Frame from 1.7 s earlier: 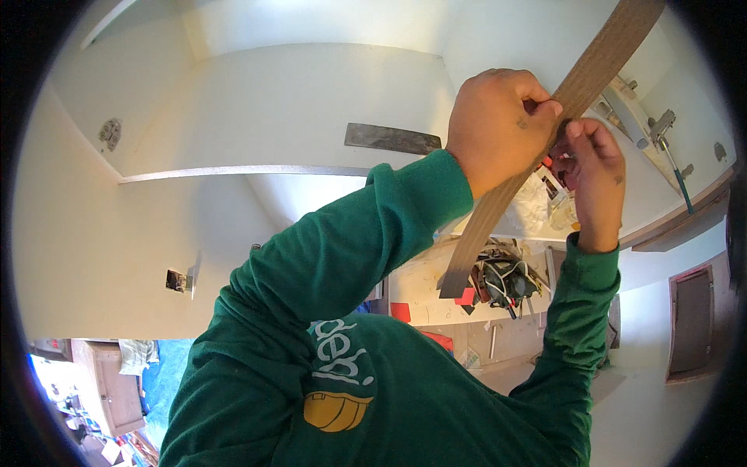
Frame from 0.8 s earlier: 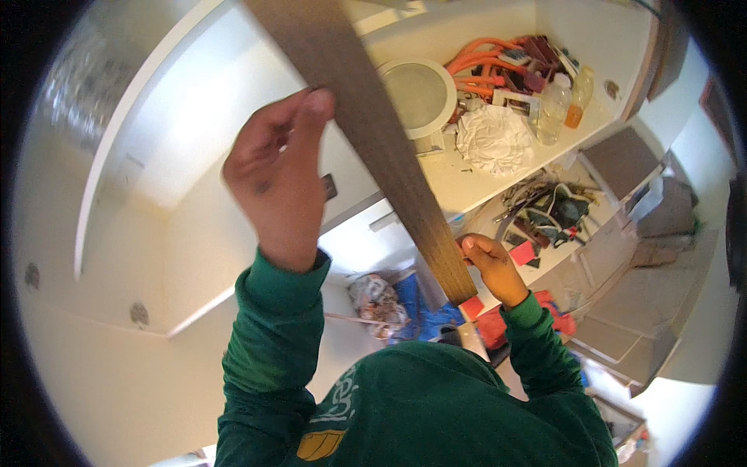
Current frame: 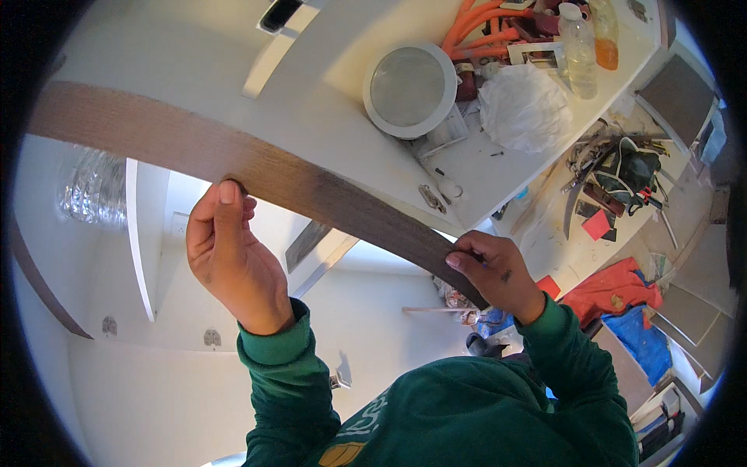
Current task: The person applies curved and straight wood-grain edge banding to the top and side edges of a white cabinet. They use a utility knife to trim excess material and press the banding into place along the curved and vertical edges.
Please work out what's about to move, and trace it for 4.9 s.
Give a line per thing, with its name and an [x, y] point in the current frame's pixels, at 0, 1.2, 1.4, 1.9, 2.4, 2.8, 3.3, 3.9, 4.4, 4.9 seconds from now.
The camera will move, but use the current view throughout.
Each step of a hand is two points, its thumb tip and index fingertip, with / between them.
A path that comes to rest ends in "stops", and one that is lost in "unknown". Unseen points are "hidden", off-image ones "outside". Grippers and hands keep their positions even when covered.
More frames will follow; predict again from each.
wood-grain edge banding strip: [239, 161] [420, 81] [433, 78] [434, 73] [433, 69] [434, 66] [424, 157] [330, 224] [320, 245] [328, 251]
left hand: [219, 195]/[225, 187] [417, 252]/[403, 235] [434, 238]/[427, 229] [430, 231]/[425, 228] [429, 225]/[426, 225] [429, 225]/[426, 225] [422, 229]/[421, 228] [399, 236]/[401, 239] [398, 242]/[396, 248] [397, 243]/[391, 263]
right hand: [451, 258]/[456, 260] [494, 254]/[494, 254] [493, 251]/[495, 253] [488, 243]/[490, 249] [484, 238]/[488, 245] [483, 237]/[486, 243] [485, 247]/[484, 250] [466, 260]/[464, 263] [465, 267]/[462, 268] [462, 259]/[460, 260]

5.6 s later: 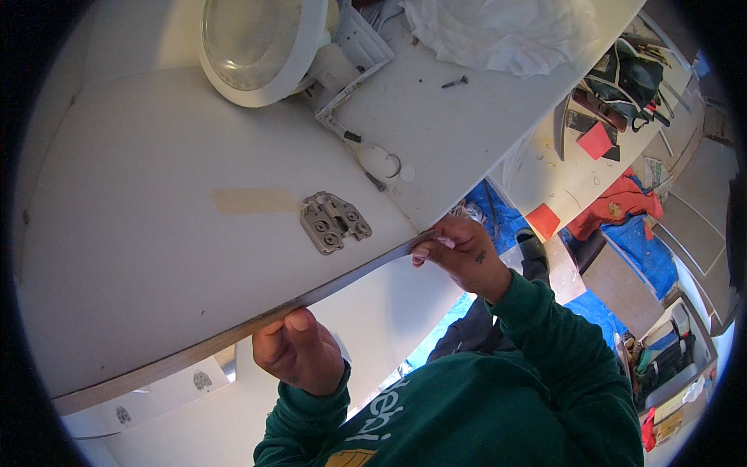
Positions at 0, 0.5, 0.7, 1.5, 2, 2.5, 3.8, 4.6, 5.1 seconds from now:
wood-grain edge banding strip: [228, 337] [228, 330] [232, 328] [171, 230] [266, 69] [249, 34] [78, 106] hidden hidden
left hand: [294, 319]/[303, 321] [388, 264]/[380, 251] [417, 249]/[415, 235] [421, 237]/[418, 230] [420, 237]/[420, 229] [415, 234]/[407, 225] [303, 263]/[304, 229] [243, 387]/[162, 357] unknown
right hand: [419, 249]/[414, 249] [422, 245]/[417, 244] [422, 245]/[417, 240] [468, 238]/[469, 239] [421, 263]/[427, 253] [396, 238]/[416, 239] [247, 262]/[240, 228] outside/[301, 86] [420, 64]/[451, 99]

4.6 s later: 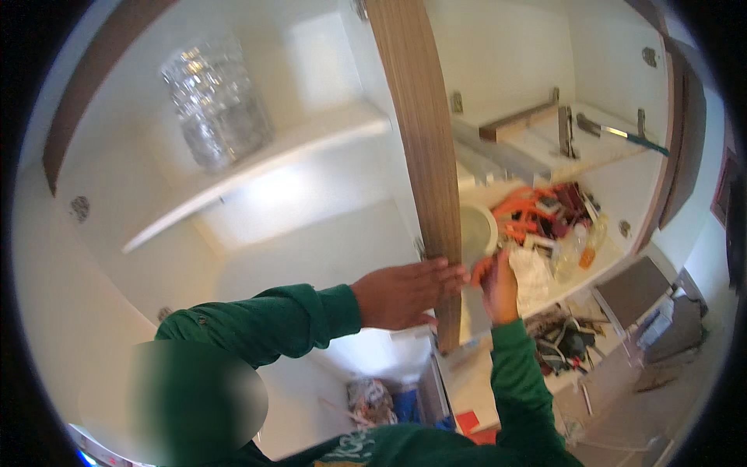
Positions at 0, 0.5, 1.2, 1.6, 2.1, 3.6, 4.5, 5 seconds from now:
wood-grain edge banding strip: [425, 146] [420, 105] [428, 111] [430, 106] [430, 111] [416, 173] [438, 167] [437, 186]
left hand: [439, 319]/[462, 285] [431, 243]/[463, 183] outside outside outside outside [446, 227]/[463, 168] [416, 221]/[463, 174]
right hand: [509, 252]/[482, 274] [491, 289]/[488, 306] outside outside outside [400, 103]/[419, 45] [440, 304]/[458, 268] [487, 399]/[499, 385]

